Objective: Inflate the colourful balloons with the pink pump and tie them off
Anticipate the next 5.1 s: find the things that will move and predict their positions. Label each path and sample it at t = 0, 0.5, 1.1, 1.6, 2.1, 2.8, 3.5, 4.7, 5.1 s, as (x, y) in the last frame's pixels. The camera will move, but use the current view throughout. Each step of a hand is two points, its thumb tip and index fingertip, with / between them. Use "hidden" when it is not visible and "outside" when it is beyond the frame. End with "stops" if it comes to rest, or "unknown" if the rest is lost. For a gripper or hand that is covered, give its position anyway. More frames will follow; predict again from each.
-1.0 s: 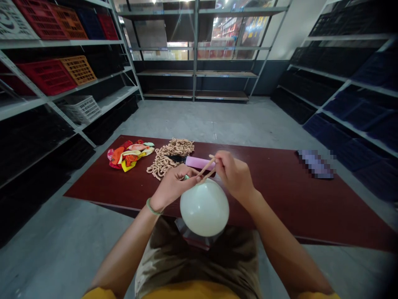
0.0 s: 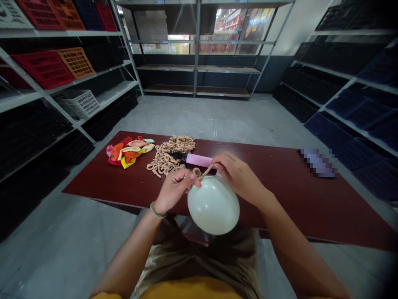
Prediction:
pale mint-green balloon: (213, 204) (215, 203) (213, 201) (211, 189) (214, 189) (211, 177) (208, 190) (200, 170) (198, 171)
short beige rope piece: (202, 174) (198, 172) (197, 170) (200, 172) (197, 171) (200, 183) (192, 182) (185, 176) (186, 171)
left hand: (195, 174)/(198, 186) (200, 180)/(198, 187) (193, 168)/(194, 180) (203, 176)/(194, 172) (203, 176)/(202, 178) (194, 177)/(191, 175) (189, 173)/(189, 171) (187, 168)/(187, 166) (183, 163)/(185, 163)
right hand: (217, 164)/(211, 167) (199, 159)/(198, 165) (201, 162)/(197, 165) (203, 162)/(200, 166) (200, 164)/(195, 166) (203, 172)/(203, 175) (199, 173)/(199, 175) (199, 172)/(200, 177) (206, 174)/(205, 179)

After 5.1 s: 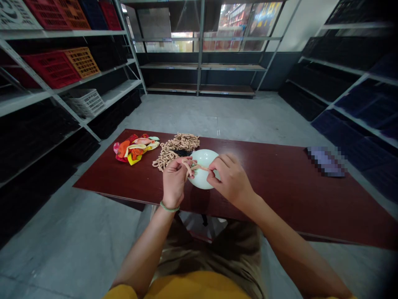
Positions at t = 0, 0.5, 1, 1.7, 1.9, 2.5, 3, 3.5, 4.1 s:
pale mint-green balloon: (204, 168) (201, 145) (215, 146) (225, 123) (213, 134) hidden hidden hidden hidden
pale yellow balloon: hidden hidden hidden (133, 145) (133, 145) (125, 145) (135, 141) (182, 162) (190, 153)
short beige rope piece: (193, 167) (184, 157) (192, 170) (214, 131) hidden hidden hidden hidden hidden
left hand: (191, 159)/(191, 159) (177, 152)/(175, 151) (194, 165)/(193, 163) (156, 158)/(158, 155) (142, 157)/(144, 155) (124, 164)/(127, 161) (117, 162)/(121, 160) (186, 170)/(189, 171) (189, 151)/(193, 151)
right hand: (213, 170)/(212, 175) (217, 165)/(223, 147) (226, 154)/(232, 142) (231, 120)/(247, 123) (217, 124)/(231, 121) (137, 149)/(132, 146) (142, 139)/(141, 138) (182, 157)/(180, 161) (208, 165)/(207, 153)

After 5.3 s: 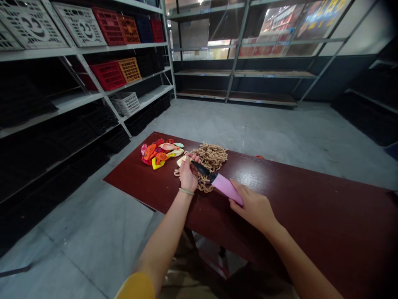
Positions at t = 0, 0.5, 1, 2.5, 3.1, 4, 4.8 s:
pale yellow balloon: (182, 161) (183, 162) (177, 155) (184, 152) (185, 152) (183, 152) (179, 152)
pink hand pump: (223, 185) (217, 191) (240, 208) (221, 200) (224, 198) (221, 201) (230, 209)
left hand: (189, 156)/(191, 154) (191, 158)/(196, 164) (187, 157)/(191, 162) (196, 158)/(198, 163) stops
right hand: (234, 197)/(231, 180) (224, 203)/(225, 185) (254, 224)/(253, 206) (230, 219)/(231, 197) (234, 212)/(233, 193) (232, 215)/(230, 196) (240, 226)/(238, 204)

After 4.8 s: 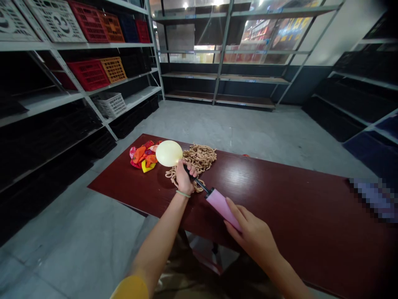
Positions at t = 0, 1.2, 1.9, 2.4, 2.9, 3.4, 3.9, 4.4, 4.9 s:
pale yellow balloon: (169, 153) (169, 153) (161, 144) (175, 147) (179, 145) (183, 143) (152, 146) (180, 144) (161, 145)
pink hand pump: (220, 205) (204, 190) (225, 177) (218, 177) (219, 180) (222, 179) (219, 180) (221, 178) (223, 180)
left hand: (184, 158)/(187, 163) (183, 159)/(185, 164) (181, 147)/(184, 150) (193, 153)/(196, 157) unknown
right hand: (229, 220)/(227, 199) (212, 204)/(212, 186) (240, 185)/(234, 173) (226, 187)/(226, 174) (229, 189)/(229, 176) (227, 188)/(229, 175) (229, 189)/(229, 176) (227, 188)/(229, 175) (231, 189)/(231, 176)

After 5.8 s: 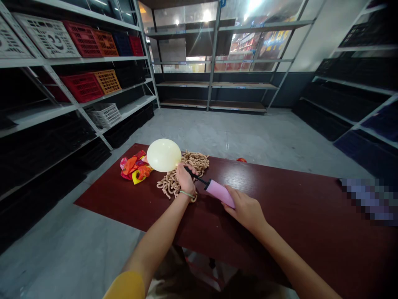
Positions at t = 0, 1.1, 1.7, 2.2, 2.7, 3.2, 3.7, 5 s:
pale yellow balloon: (164, 155) (155, 152) (143, 158) (155, 153) (140, 150) (162, 133) (142, 156) (213, 178)
pink hand pump: (217, 191) (206, 180) (209, 181) (207, 181) (208, 183) (202, 193) (252, 211) (252, 211)
left hand: (182, 161)/(187, 165) (178, 162)/(183, 165) (170, 161)/(175, 164) (180, 160)/(185, 163) (164, 156)/(169, 157) (176, 154)/(181, 156) (155, 177)/(159, 183) (210, 197)/(203, 211)
right hand: (225, 200)/(226, 186) (218, 191)/(218, 179) (221, 192)/(219, 179) (218, 192)/(217, 177) (219, 193)/(220, 177) (203, 192)/(202, 181) (187, 187)/(187, 189) (220, 178)/(217, 177)

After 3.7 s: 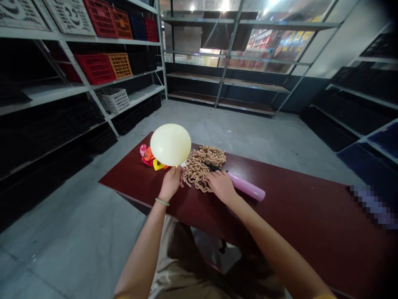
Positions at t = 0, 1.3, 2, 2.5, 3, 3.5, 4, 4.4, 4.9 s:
pale yellow balloon: (170, 145) (247, 171) (272, 204) (262, 182) (260, 159) (247, 154) (250, 158) (249, 161) (273, 182)
short beige rope piece: hidden (251, 186) (250, 192) (235, 178) (233, 191) (230, 185) (241, 183) (244, 183) (247, 183)
left hand: (182, 166)/(184, 172) (244, 188)/(234, 200) (253, 200)/(242, 214) (243, 190)/(238, 204) (231, 180)/(223, 190) (225, 177)/(218, 187) (236, 179)/(233, 186) (236, 179)/(232, 184) (246, 177)/(239, 190)
right hand: (209, 178)/(208, 180) (266, 171)/(260, 170) (258, 175)/(252, 176) (279, 171)/(271, 161) (248, 186)/(238, 179) (235, 187)/(228, 187) (250, 181)/(245, 183) unknown

